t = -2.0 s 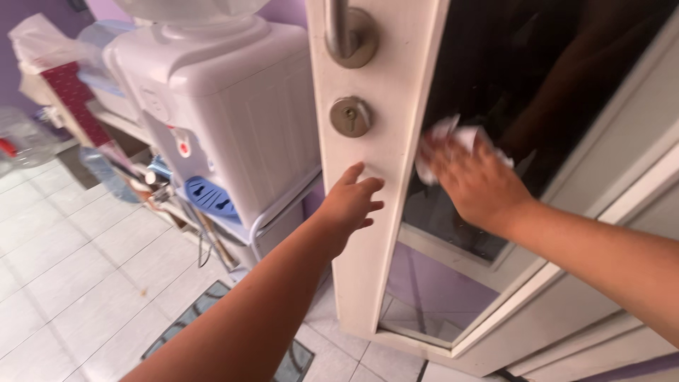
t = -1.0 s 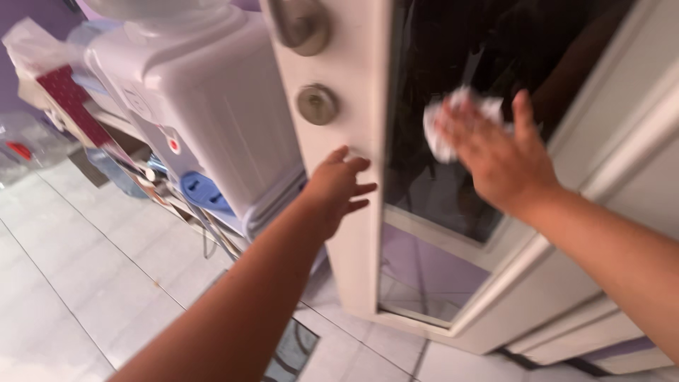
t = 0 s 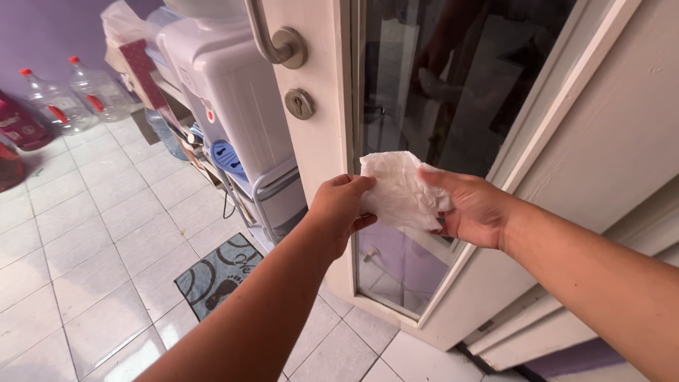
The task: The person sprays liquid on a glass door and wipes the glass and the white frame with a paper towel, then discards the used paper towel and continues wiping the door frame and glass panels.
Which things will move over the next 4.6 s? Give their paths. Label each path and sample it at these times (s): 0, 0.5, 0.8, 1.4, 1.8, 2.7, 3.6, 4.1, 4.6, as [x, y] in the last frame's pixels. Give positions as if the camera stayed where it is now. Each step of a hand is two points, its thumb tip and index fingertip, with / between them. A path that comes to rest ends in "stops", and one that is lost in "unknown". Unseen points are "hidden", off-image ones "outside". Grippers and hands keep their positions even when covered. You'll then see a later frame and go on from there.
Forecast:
white paper towel: [402, 191] [404, 188] [405, 202] [397, 193] [391, 211] [395, 206] [394, 207] [450, 187] [491, 168]
left hand: [371, 178]/[375, 183] [367, 198]/[364, 192] [377, 195]/[384, 180] [382, 180]/[362, 137] [361, 185]/[385, 204] [388, 210]/[377, 211] [391, 204]/[391, 207] [449, 187]/[449, 181] [490, 182]/[498, 175]
right hand: [425, 168]/[405, 182] [423, 187]/[418, 180] [409, 204]/[405, 197] [414, 202]/[407, 200] [425, 212]/[406, 208] [400, 211]/[412, 202] [510, 230]/[489, 222] [552, 239]/[528, 230] [581, 222]/[559, 211]

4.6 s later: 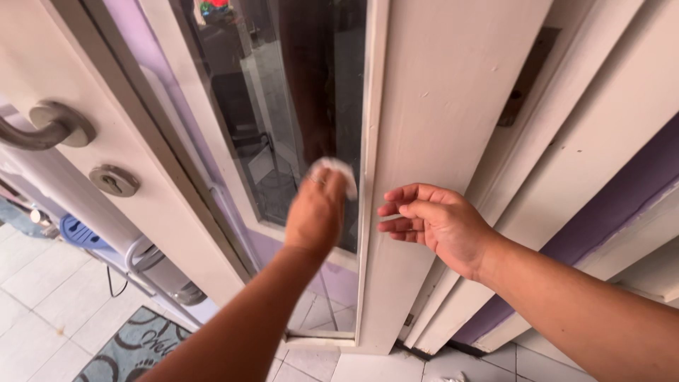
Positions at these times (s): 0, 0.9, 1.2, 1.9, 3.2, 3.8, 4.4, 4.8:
white paper towel: [335, 174] [344, 161] [340, 99] [349, 111] [290, 194] [286, 207] [300, 218] [367, 226]
left hand: [338, 187]/[343, 179] [346, 175]/[356, 169] [346, 125]/[352, 117] [356, 137]/[354, 129] [298, 203]/[289, 199] [293, 211]/[280, 210] [310, 222]/[300, 226] [372, 235]/[373, 231]
right hand: [405, 205]/[390, 200] [426, 184]/[412, 171] [440, 168]/[421, 167] [478, 177]/[443, 185] [445, 208]/[423, 215] [433, 220]/[414, 225] [410, 244]/[394, 249] [410, 243]/[395, 246]

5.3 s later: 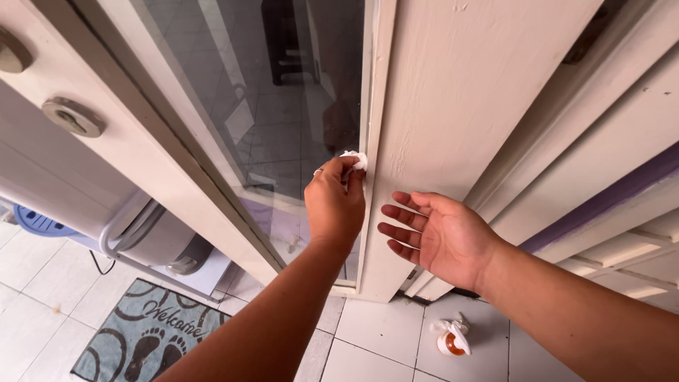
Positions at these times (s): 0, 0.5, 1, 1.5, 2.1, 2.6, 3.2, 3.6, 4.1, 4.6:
white paper towel: [353, 161] [344, 133] [339, 104] [343, 37] [345, 61] [313, 171] [311, 148] [278, 168] [266, 151] [229, 114]
left hand: [355, 173]/[355, 168] [347, 149]/[349, 144] [341, 127]/[341, 121] [346, 77]/[345, 70] [354, 76]/[351, 73] [322, 171]/[324, 170] [263, 191]/[266, 173] [195, 160]/[139, 116] [196, 178]/[138, 119] [164, 162]/[146, 108]
right hand: [414, 194]/[394, 199] [419, 198]/[400, 201] [419, 200]/[400, 205] [411, 198]/[393, 203] [412, 194]/[394, 199] [412, 193]/[395, 196] [306, 150]/[318, 146] [285, 170]/[278, 163] [272, 150]/[273, 150] [242, 120]/[242, 115]

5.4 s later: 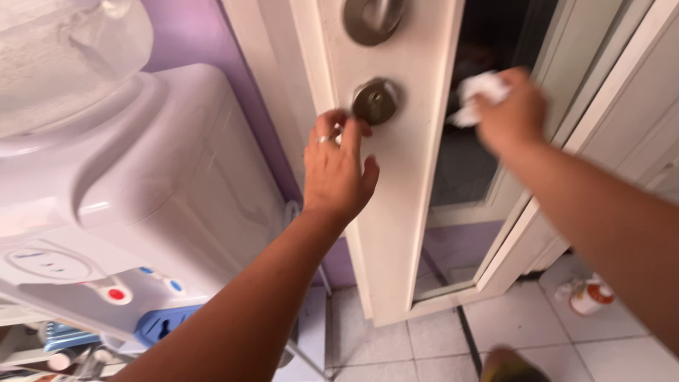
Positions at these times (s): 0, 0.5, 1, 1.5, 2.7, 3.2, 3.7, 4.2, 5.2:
white paper towel: [480, 95] [513, 82] [530, 40] [558, 27] outside outside outside outside outside
left hand: [365, 166]/[368, 132] [366, 158]/[355, 118] [359, 151]/[346, 113] [366, 152]/[345, 107] [354, 144]/[347, 110] [350, 141]/[349, 112] [323, 97]/[327, 85] [301, 52]/[302, 35] [298, 36]/[292, 11]
right hand: [491, 98]/[508, 84] [514, 90]/[531, 74] [531, 51]/[544, 28] [564, 23]/[581, 19] outside outside outside outside outside

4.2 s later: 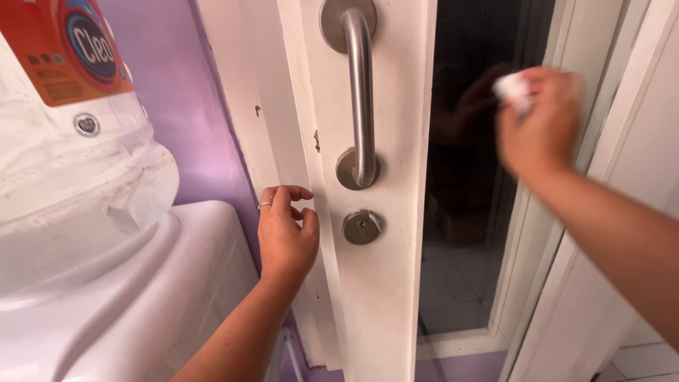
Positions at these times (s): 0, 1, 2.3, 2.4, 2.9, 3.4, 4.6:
white paper towel: [515, 90] [458, 111] [537, 104] [447, 143] [434, 208] [428, 228] [477, 289]
left hand: [304, 214]/[305, 201] [302, 203]/[298, 185] [289, 183]/[279, 161] [292, 198]/[279, 176] [304, 255]/[290, 236] [303, 277]/[291, 265] [313, 312]/[307, 298]
right hand: [509, 104]/[520, 86] [461, 129]/[465, 112] [545, 108]/[555, 94] [451, 167]/[451, 155] [438, 227]/[437, 220] [437, 237]/[434, 229] [480, 290]/[483, 288]

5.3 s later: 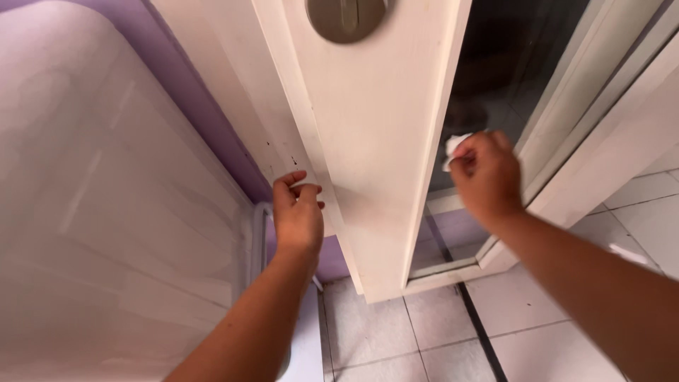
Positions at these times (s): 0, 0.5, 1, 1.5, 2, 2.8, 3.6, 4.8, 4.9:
white paper towel: [456, 150] [495, 107] [447, 114] [465, 89] [505, 128] [444, 206] [498, 190] [458, 217] [427, 222]
left hand: [311, 189]/[305, 176] [304, 190]/[305, 182] [304, 194]/[309, 188] [304, 196]/[309, 191] [295, 192]/[310, 193] [303, 226]/[304, 222] [316, 234]/[310, 221] stops
right hand: [461, 160]/[467, 157] [502, 121]/[507, 115] [448, 133]/[449, 128] [464, 108]/[464, 103] [498, 145]/[502, 140] [454, 208]/[454, 207] [495, 200]/[496, 197] [456, 224]/[458, 225] [429, 230]/[432, 230]

